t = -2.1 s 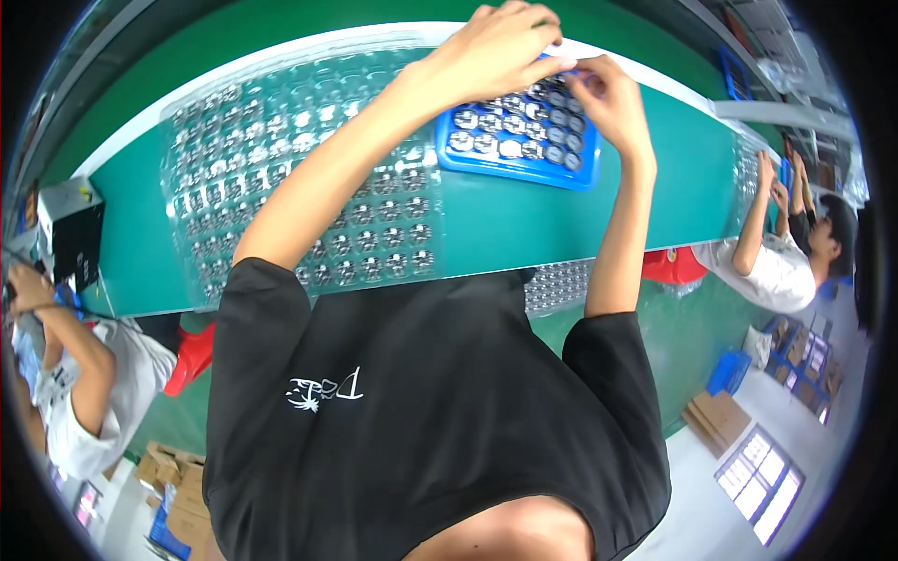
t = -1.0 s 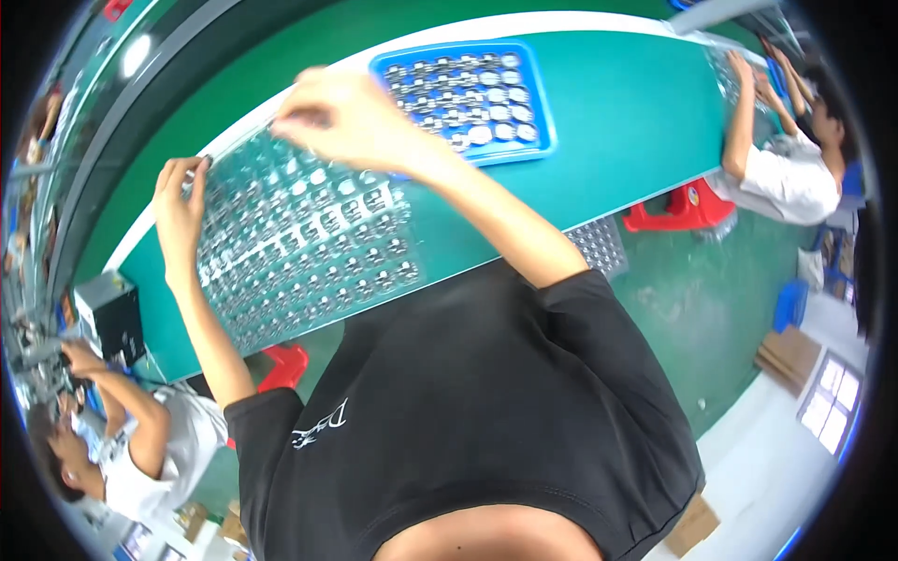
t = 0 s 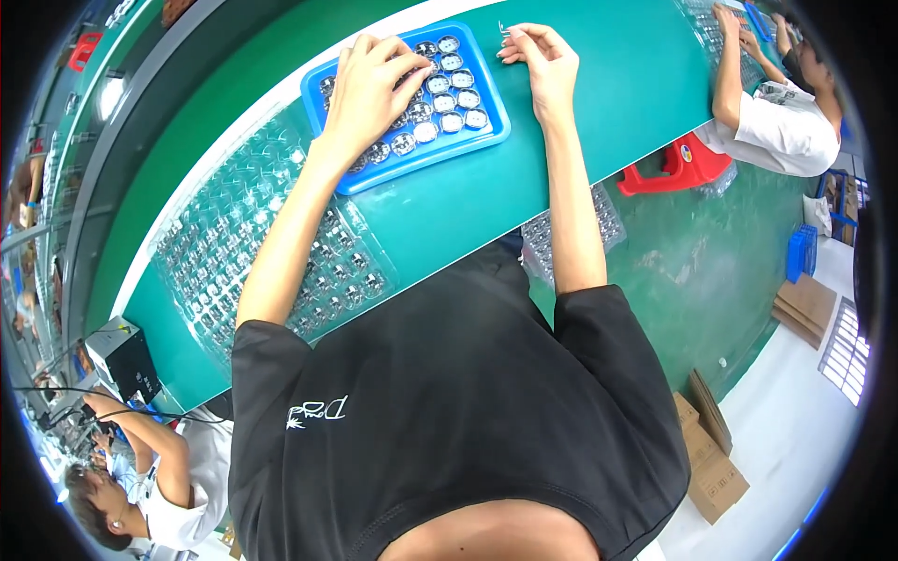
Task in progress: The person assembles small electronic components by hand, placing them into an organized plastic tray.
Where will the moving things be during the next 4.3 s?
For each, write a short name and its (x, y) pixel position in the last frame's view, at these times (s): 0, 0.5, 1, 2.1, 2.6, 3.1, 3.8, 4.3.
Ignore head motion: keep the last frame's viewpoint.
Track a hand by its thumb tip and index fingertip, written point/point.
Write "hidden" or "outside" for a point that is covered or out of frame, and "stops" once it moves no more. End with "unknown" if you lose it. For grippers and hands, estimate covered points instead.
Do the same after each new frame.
small round circuit board: (502, 28) (496, 30) (458, 37) (452, 45) stops
left hand: (425, 75)/(424, 65) (431, 74)/(430, 65) (432, 78)/(430, 65) (438, 76)/(434, 63) (437, 76)/(435, 63) (438, 73)/(434, 62) (366, 68)/(362, 50) (207, 229)/(204, 226)
right hand: (513, 31)/(509, 27) (505, 34)/(502, 29) (459, 37)/(464, 33) (458, 45)/(461, 39) (456, 43)/(461, 38) (458, 44)/(459, 40) (449, 37)/(460, 30) (264, 207)/(264, 195)

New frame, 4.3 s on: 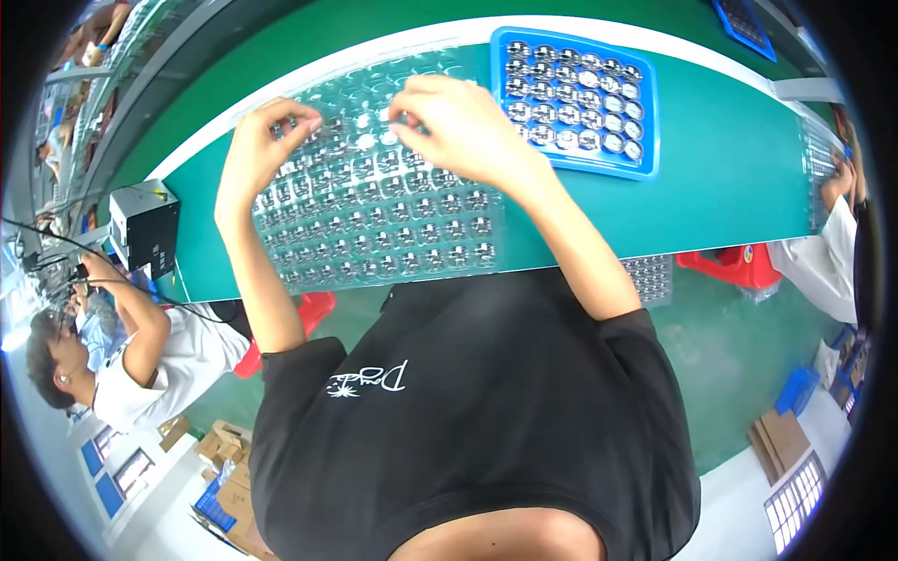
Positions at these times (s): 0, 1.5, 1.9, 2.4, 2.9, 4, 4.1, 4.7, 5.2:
small round circuit board: (317, 123) (614, 101) stops
small round circuit board: (389, 121) (689, 136) (689, 133) (689, 135) (689, 134) (630, 91) stops
left hand: (316, 124)/(311, 121) (608, 98)/(605, 83) (609, 100)/(606, 89) (609, 104)/(610, 94) (610, 105)/(617, 96) (466, 18)/(463, 9) (434, 22)/(431, 17) (436, 21)/(431, 15) (439, 26)/(435, 22)
right hand: (397, 129)/(401, 117) (688, 141)/(693, 139) (680, 139)/(688, 136) (681, 140)/(688, 136) (681, 138)/(687, 135) (629, 90)/(636, 90) stops

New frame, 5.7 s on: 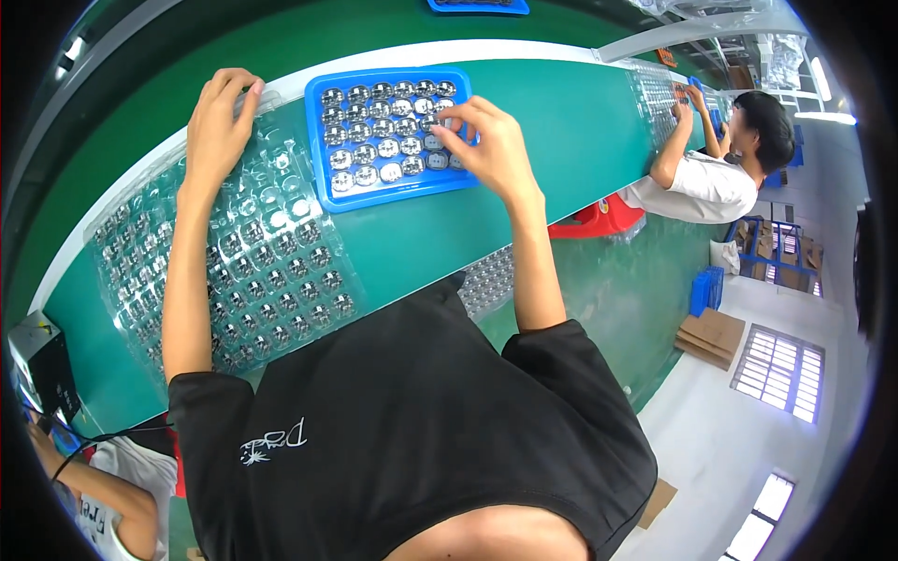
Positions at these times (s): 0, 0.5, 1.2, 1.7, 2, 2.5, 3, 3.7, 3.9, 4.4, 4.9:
small round circuit board: (429, 123) (437, 119) (411, 176) (415, 182) (411, 173) (434, 119) (434, 121) stops
small round gray housing: (429, 123) (437, 119) (405, 176) (413, 183) (410, 175) (434, 119) (434, 121) stops
small round circuit board: hidden hidden hidden hidden hidden hidden (233, 240) (245, 165) (331, 151) (441, 134) (434, 141)
small round circuit board: hidden hidden hidden hidden hidden hidden hidden (375, 134) (537, 130) (527, 131) (462, 122)
left hand: (257, 87)/(254, 82) (274, 84)/(270, 66) (418, 201)/(433, 145) (413, 208)/(436, 154) (412, 204)/(428, 140) (213, 171)/(232, 167) (224, 254)/(218, 235) (228, 175)/(221, 172) (317, 158)/(316, 147) (434, 137)/(432, 128) (428, 149)/(426, 140)
right hand: (439, 126)/(444, 115) (446, 126)/(448, 120) (436, 190)/(441, 176) (438, 197)/(441, 185) (435, 181)/(432, 176) (447, 122)/(445, 115) (353, 177)/(351, 159) (375, 150)/(378, 141) (532, 134)/(535, 135) (522, 132)/(527, 136) (459, 127)/(460, 121)

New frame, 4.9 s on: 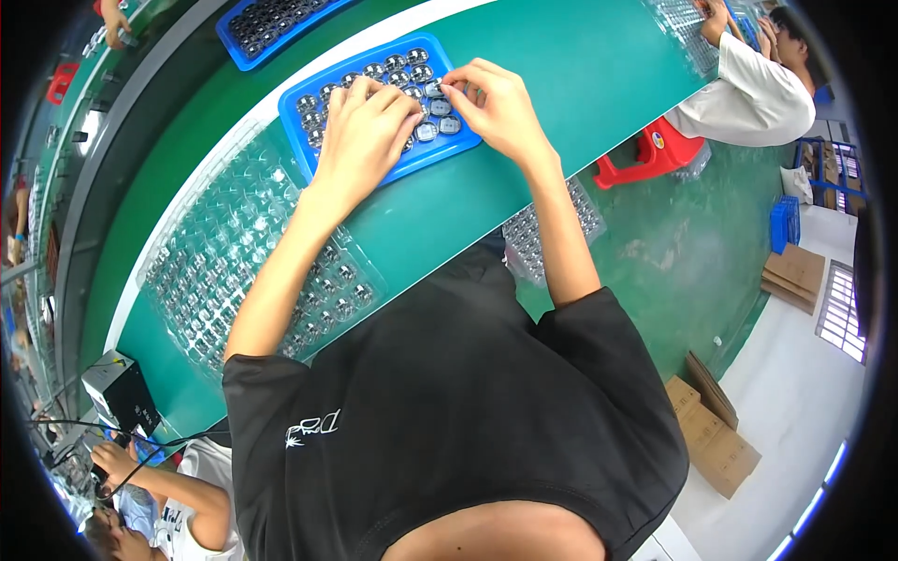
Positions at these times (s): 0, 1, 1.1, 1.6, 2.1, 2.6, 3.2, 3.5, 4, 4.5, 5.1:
left hand: (418, 120)/(414, 112) (418, 120)/(420, 110) (419, 120)/(420, 110) (414, 121)/(421, 110) (418, 121)/(421, 112) (408, 118)/(405, 98) (190, 230)/(193, 220) (284, 201)/(281, 188) (437, 135)/(430, 120) (257, 182)/(254, 174) (159, 268)/(148, 258)
right hand: (447, 88)/(448, 82) (437, 91)/(440, 83) (437, 91)/(440, 83) (437, 87)/(438, 79) (437, 91)/(438, 83) (440, 91)/(437, 84) (450, 92)/(443, 81) (469, 99)/(465, 88) (457, 114)/(449, 100) (389, 135)/(387, 128) (169, 253)/(164, 242)

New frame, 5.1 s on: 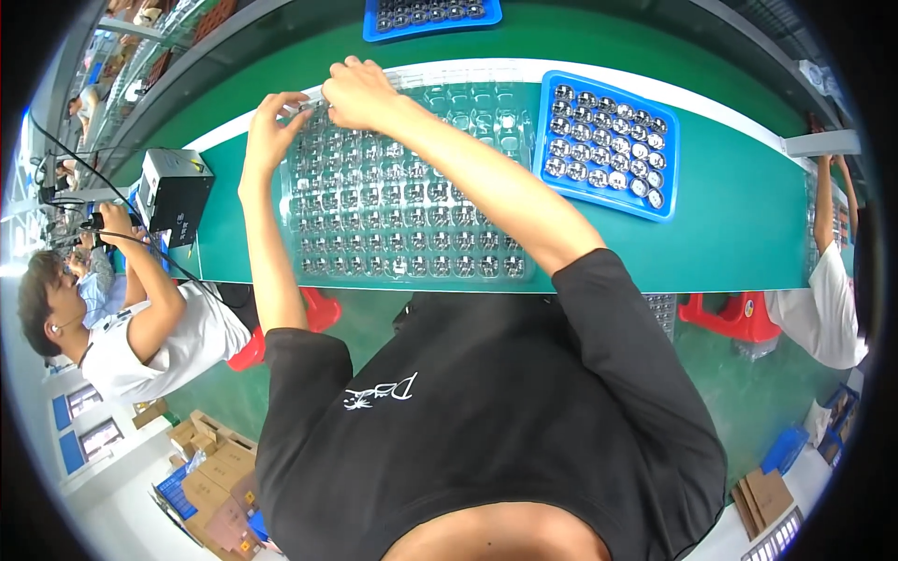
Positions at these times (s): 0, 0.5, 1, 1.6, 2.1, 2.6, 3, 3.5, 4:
small round circuit board: (307, 105) (360, 82) (622, 178) (613, 177) (612, 178) (615, 182) (619, 185) hidden hidden
small round circuit board: hidden (461, 46) (707, 180) (702, 175) (699, 173) (672, 190) (650, 192) stops
left hand: (309, 114)/(304, 98) (361, 87)/(359, 80) (634, 185)/(638, 175) (630, 189)/(634, 181) (620, 183)/(634, 183) (626, 190)/(634, 183) (627, 193)/(635, 183) stops
right hand: (330, 109)/(331, 97) (468, 51)/(467, 45) (709, 187)/(706, 181) (702, 182)/(700, 176) (700, 183)/(697, 178) (675, 198)/(676, 194) (652, 199)/(656, 199) (648, 200)/(652, 198) (654, 208)/(653, 196)

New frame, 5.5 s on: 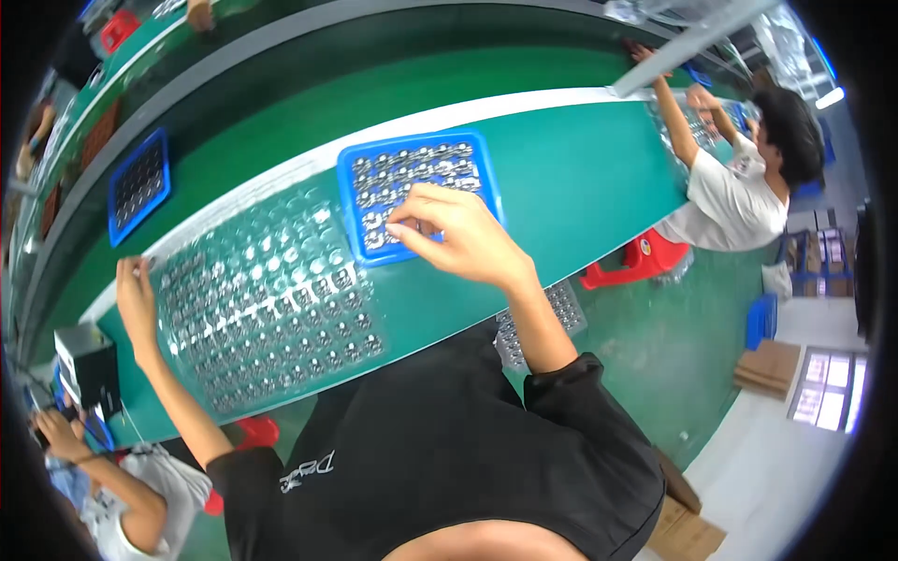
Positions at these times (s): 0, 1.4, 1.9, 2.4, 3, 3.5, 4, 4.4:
small round circuit board: (144, 262) (483, 199) stops
left hand: (142, 261)/(140, 261) (475, 204)/(468, 198) (474, 201)/(470, 195) (259, 163)/(264, 158) (260, 175)/(262, 168) (260, 177)/(262, 171) (253, 178)/(256, 170) (253, 177)/(254, 167)
right hand: (400, 228)/(402, 222) (561, 170)/(562, 169) (560, 168)/(563, 167) (564, 168)/(566, 167) (563, 174)/(568, 169) (526, 208)/(528, 203) (495, 230)/(494, 222) (492, 225)/(492, 216)

